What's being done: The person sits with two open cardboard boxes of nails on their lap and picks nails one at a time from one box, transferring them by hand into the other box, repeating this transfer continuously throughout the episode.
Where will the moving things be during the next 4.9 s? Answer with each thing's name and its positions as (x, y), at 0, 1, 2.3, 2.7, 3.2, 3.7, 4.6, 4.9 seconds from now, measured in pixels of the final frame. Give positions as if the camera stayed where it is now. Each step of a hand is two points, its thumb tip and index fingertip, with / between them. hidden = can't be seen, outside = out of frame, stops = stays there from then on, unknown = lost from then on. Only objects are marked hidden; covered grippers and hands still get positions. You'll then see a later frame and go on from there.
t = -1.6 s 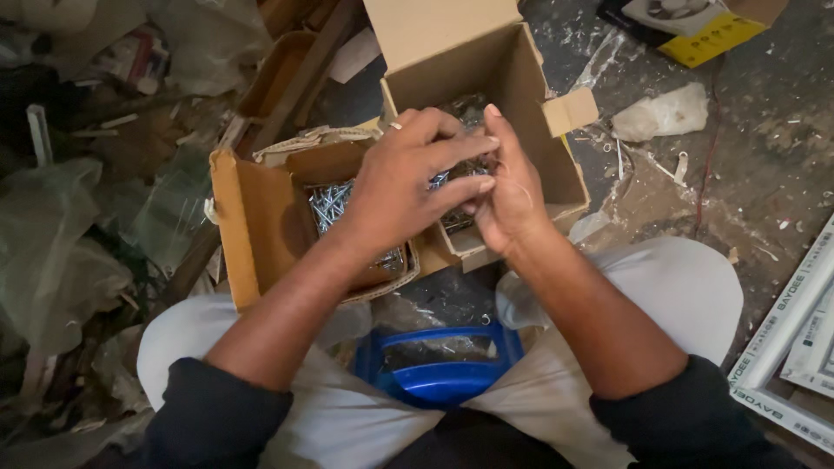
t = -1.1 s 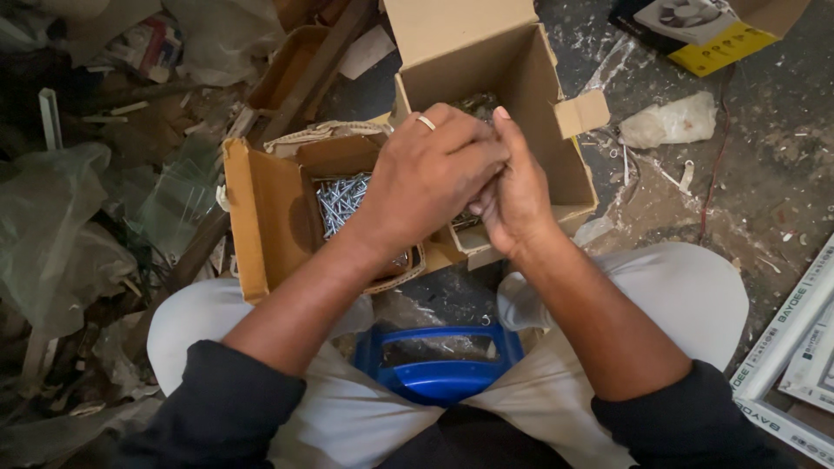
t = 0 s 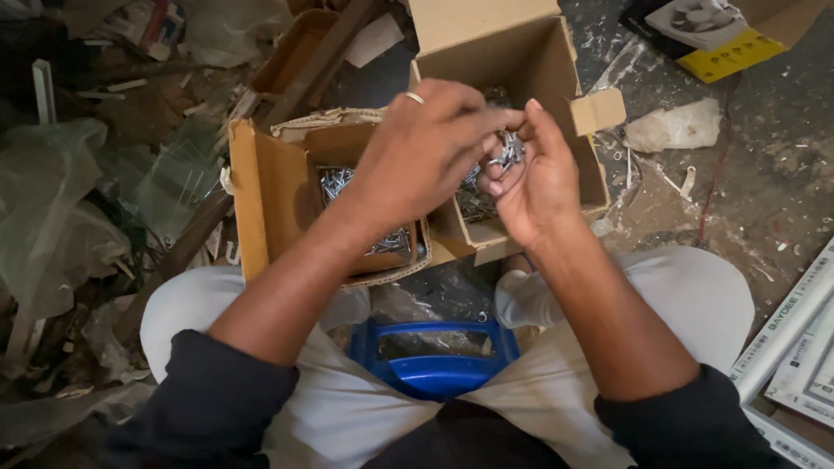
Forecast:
handful of silver nails: (507, 150) (513, 146) (495, 162) (504, 152) (498, 156) (502, 152) (490, 164) (498, 159)
left hand: (481, 147)/(502, 115) (403, 163)/(397, 157) (464, 129)/(467, 114) (420, 148)/(410, 129) (471, 176)/(469, 163) (462, 157)/(464, 143) (465, 155)/(465, 142) (445, 136)/(440, 121)
right hand: (538, 104)/(508, 122) (543, 101)/(509, 120) (517, 111)/(486, 134) (532, 105)/(496, 125) (527, 109)/(491, 128) (529, 108)/(495, 125) (515, 112)/(477, 135) (520, 110)/(487, 134)

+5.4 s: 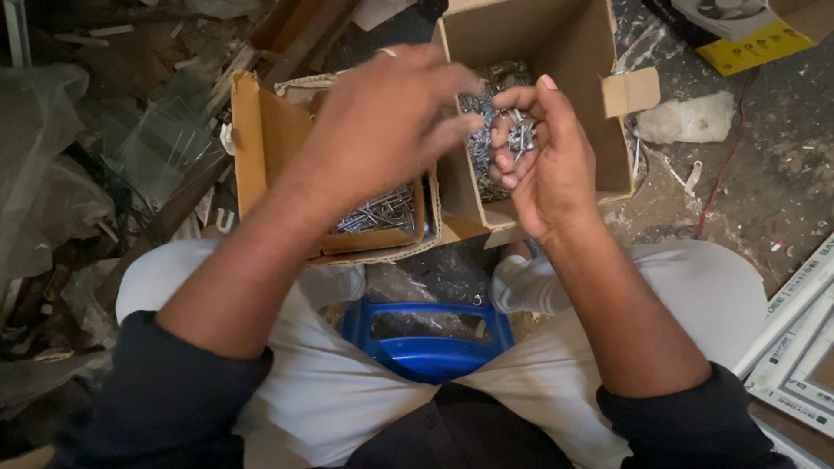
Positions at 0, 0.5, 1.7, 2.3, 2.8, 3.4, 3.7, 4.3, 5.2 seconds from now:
handful of silver nails: (520, 133) (511, 145) (555, 119) (537, 125) (521, 129) (533, 128) (537, 126) (509, 130) (519, 142)
left hand: (470, 130)/(467, 95) (503, 145)/(497, 125) (487, 76)/(486, 80) (462, 130)/(448, 104) (503, 150)/(504, 132) (478, 105)/(459, 100) (416, 124)/(392, 108) (493, 155)/(485, 142) (481, 96)/(485, 105)
right hand: (553, 83)/(509, 105) (554, 84)/(483, 114) (592, 77)/(554, 76) (607, 69)/(533, 78) (587, 79)/(500, 87) (564, 88)/(530, 86) (581, 77)/(537, 86) (566, 85)/(497, 95) (522, 103)/(504, 104)

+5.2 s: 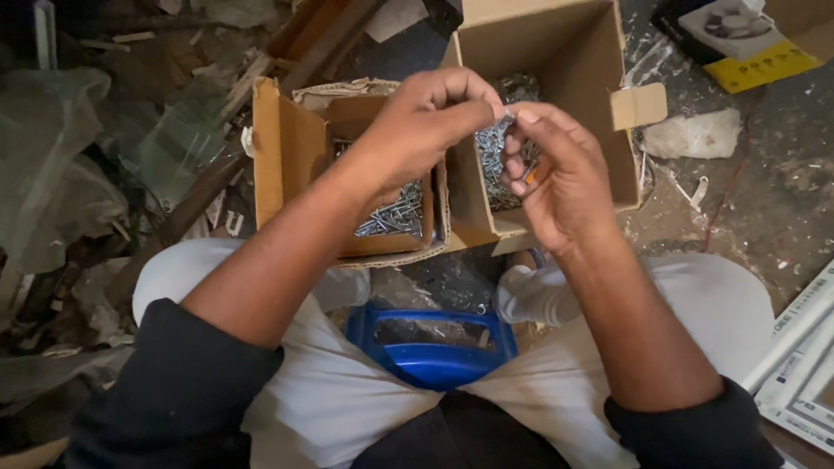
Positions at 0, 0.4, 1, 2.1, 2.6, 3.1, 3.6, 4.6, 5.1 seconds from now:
handful of silver nails: (530, 154) (530, 160) (538, 144) (544, 143) (537, 146) (525, 141) (520, 159) hidden hidden
left hand: (494, 108)/(498, 117) (498, 110)/(509, 102) (434, 134)/(425, 125) (517, 118)/(508, 104) (464, 140)/(441, 125) (518, 161)/(516, 149) (516, 139)/(515, 122) (450, 126)/(447, 91) (464, 131)/(467, 115)
right hand: (534, 116)/(516, 116) (529, 119)/(519, 121) (599, 88)/(526, 107) (604, 87)/(543, 98) (610, 90)/(531, 99) (589, 97)/(505, 95) (583, 93)/(511, 112) (524, 123)/(519, 126) (554, 125)/(537, 141)

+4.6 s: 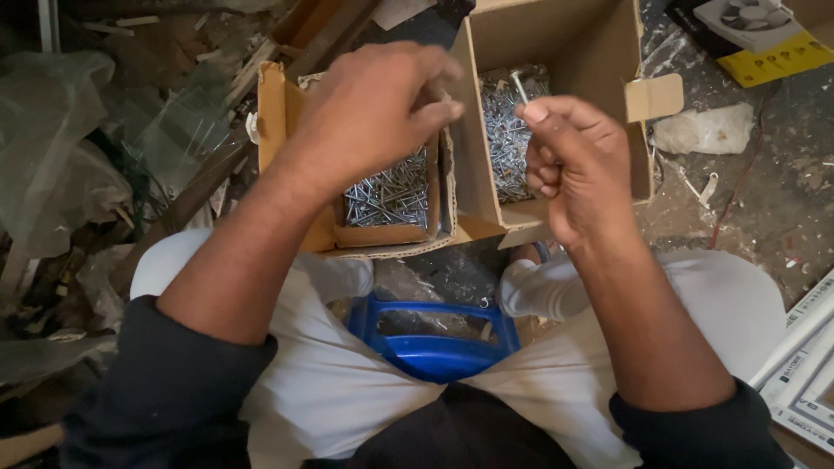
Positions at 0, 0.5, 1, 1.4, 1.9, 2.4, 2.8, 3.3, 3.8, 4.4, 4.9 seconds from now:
handful of silver nails: hidden hidden (537, 141) (543, 133) (545, 138) (545, 139) (555, 134) (564, 134) (532, 162) (557, 139) (555, 138)
left hand: (459, 115)/(457, 79) (474, 120)/(476, 104) (482, 144)/(480, 114) (524, 167)/(542, 131) (518, 176)/(521, 155) (511, 176)/(504, 150) (536, 175)/(528, 161) (537, 159)/(548, 126) (539, 145)/(533, 133) (458, 127)/(429, 109) (539, 161)/(541, 144)
right hand: (535, 113)/(529, 115) (565, 115)/(547, 132) (617, 92)/(555, 101) (623, 89)/(546, 88) (628, 91)/(548, 87) (638, 92)/(557, 85) (648, 93)/(569, 84) (668, 93)/(577, 75) (629, 96)/(540, 86) (660, 92)/(571, 77) (624, 92)/(538, 82)

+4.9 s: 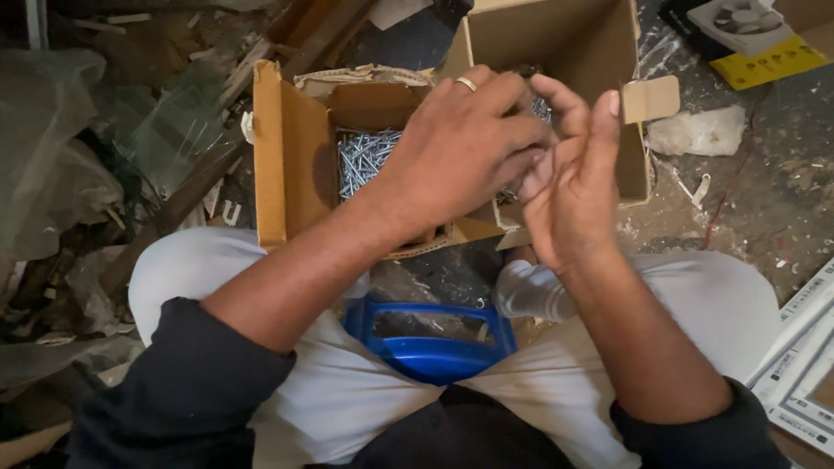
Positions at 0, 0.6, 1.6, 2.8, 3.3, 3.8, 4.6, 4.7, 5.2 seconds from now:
handful of silver nails: (553, 138) (551, 136) (541, 160) (534, 154) (553, 133) (582, 119) (546, 133) (541, 139) (545, 132)
left hand: (537, 161)/(539, 144) (493, 118)/(496, 105) (532, 149)/(533, 136) (519, 143)/(521, 130) (523, 99)/(517, 89) (473, 65)/(476, 54) (541, 148)/(526, 126) (540, 158)/(531, 132) (507, 83)/(519, 94)
right hand: (622, 92)/(536, 81) (593, 110)/(583, 70) (554, 125)/(591, 67) (606, 106)/(567, 69) (634, 95)/(593, 49) (599, 110)/(633, 36) (640, 100)/(616, 37) (639, 105)/(610, 42) (655, 91)/(600, 48)

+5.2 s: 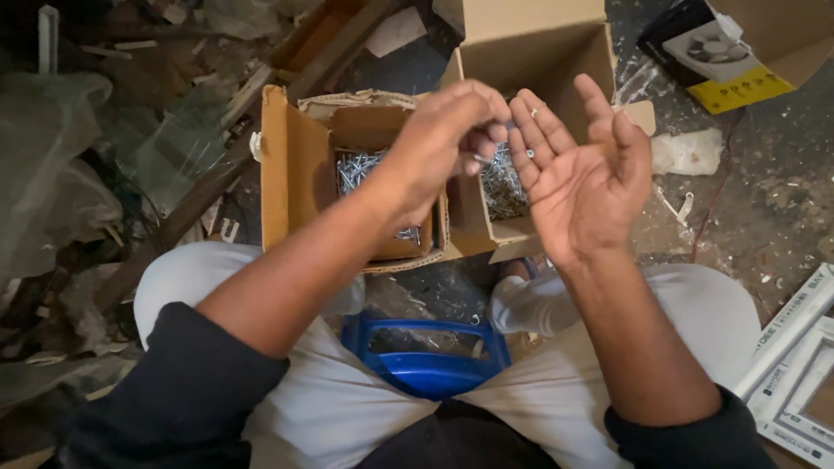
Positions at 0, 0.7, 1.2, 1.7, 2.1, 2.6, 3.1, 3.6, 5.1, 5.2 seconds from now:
handful of silver nails: (530, 152) hidden hidden hidden hidden (545, 148) (586, 142) hidden hidden hidden
left hand: (493, 108)/(505, 118) (516, 156)/(508, 136) (496, 161)/(491, 148) (479, 141)/(482, 146) (485, 119)/(487, 128) (423, 123)/(432, 126) (394, 130)/(417, 116) (389, 119)/(401, 116) unknown
right hand: (628, 116)/(578, 77) (605, 156)/(590, 62) (565, 161)/(555, 74) (503, 154)/(512, 129) (513, 157)/(527, 142) (532, 156)/(546, 154) (573, 149)/(579, 145) (471, 194)/(483, 172) (530, 156)/(533, 148) (525, 147)/(528, 145)

